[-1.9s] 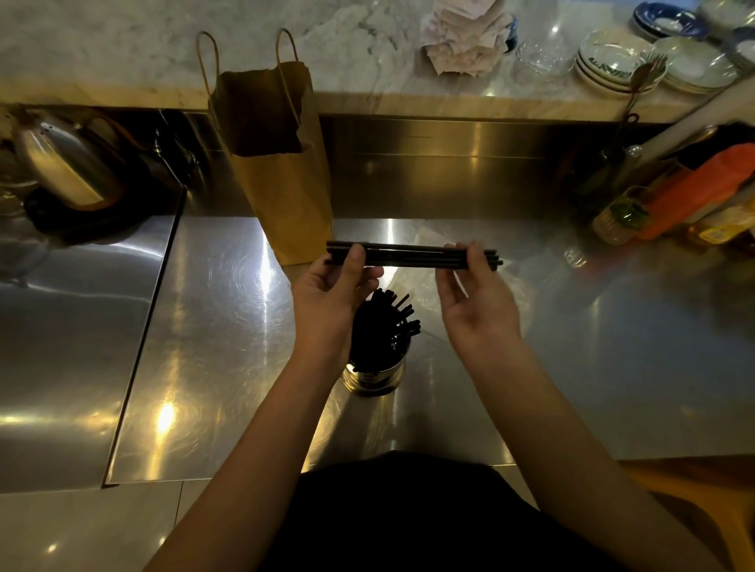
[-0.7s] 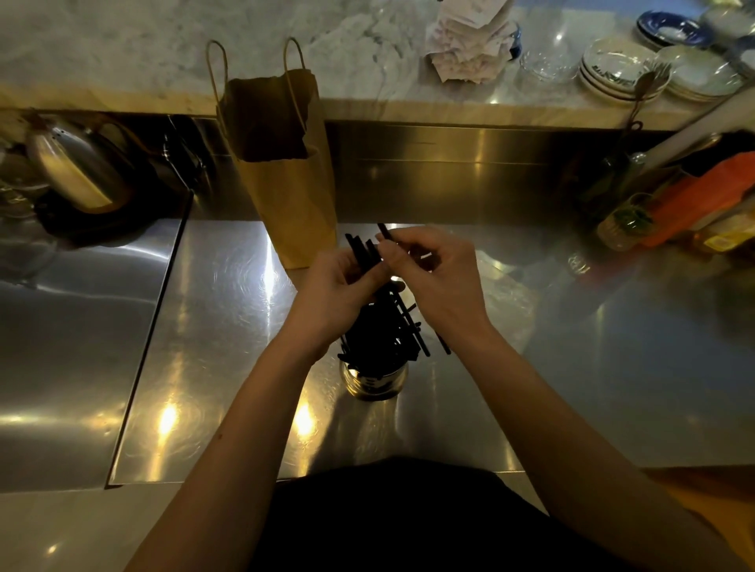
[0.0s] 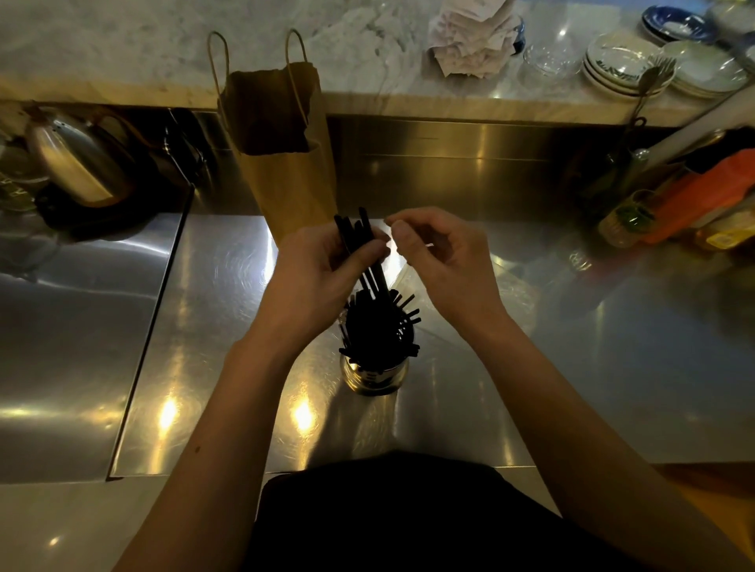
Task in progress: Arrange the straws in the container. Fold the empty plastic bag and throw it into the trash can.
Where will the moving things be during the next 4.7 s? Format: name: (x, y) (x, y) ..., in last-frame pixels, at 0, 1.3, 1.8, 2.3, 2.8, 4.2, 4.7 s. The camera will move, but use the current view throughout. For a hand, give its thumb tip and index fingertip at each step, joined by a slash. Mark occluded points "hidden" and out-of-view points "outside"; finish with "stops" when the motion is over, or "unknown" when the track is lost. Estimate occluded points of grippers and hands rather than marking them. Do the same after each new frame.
clear plastic bag: (500, 290) (500, 290) (500, 290) (500, 290) (512, 287) (582, 274) (625, 306)
left hand: (374, 240)/(383, 233) (372, 304)/(366, 265) (367, 280)/(367, 251) (467, 286)/(455, 255) (482, 318)/(451, 313) (489, 287)/(494, 288) (480, 287)/(489, 269)
right hand: (400, 230)/(391, 223) (386, 301)/(394, 264) (406, 298)/(415, 267) (495, 290)/(504, 266) (502, 273)/(500, 247) (575, 272)/(563, 257) (613, 268)/(597, 245)

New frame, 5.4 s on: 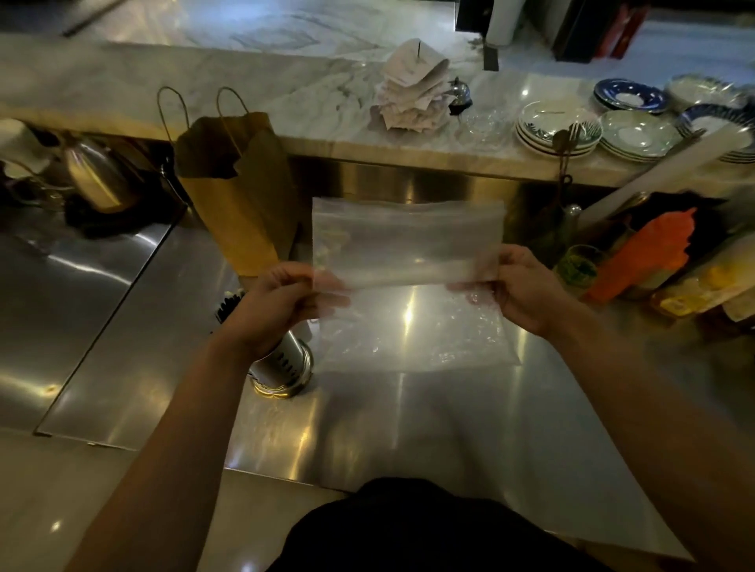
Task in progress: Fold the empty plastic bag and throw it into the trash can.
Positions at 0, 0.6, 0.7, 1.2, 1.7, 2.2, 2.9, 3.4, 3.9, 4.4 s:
clear plastic bag: (412, 287) (400, 287) (390, 278) (375, 258) (390, 298) (386, 300) (393, 316) (367, 288) (307, 286) (173, 347)
left hand: (318, 283)/(343, 285) (341, 289)/(330, 251) (335, 284)/(322, 251) (354, 298)/(321, 285) (335, 294)/(341, 292) (345, 306)/(355, 297) (327, 280)/(345, 290) (347, 301)/(341, 270) (285, 302)/(288, 286) (142, 338)/(149, 334)
right hand: (472, 267)/(456, 261) (471, 224)/(450, 220) (477, 217)/(442, 222) (415, 266)/(408, 267) (414, 287)/(410, 279) (416, 292)/(407, 283) (444, 291)/(441, 292) (423, 245)/(401, 248) (341, 302)/(341, 266) (206, 352)/(195, 313)

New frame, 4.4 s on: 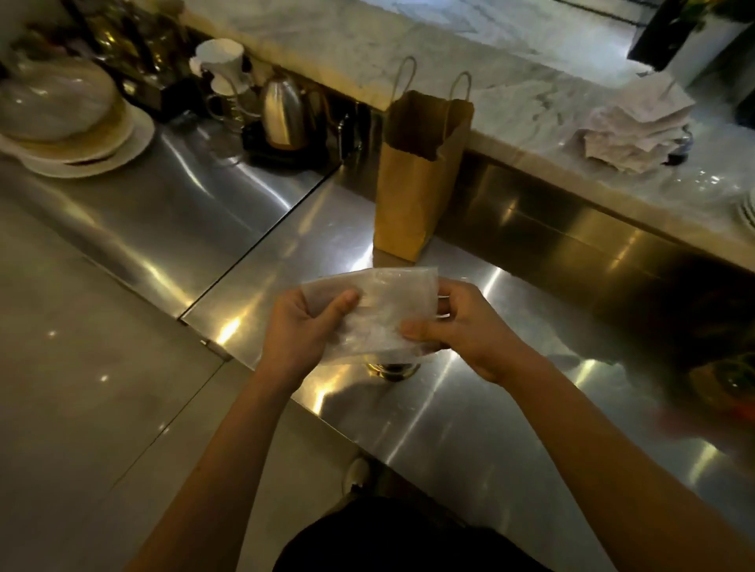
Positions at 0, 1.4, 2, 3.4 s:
clear plastic bag: (373, 313) hidden hidden outside

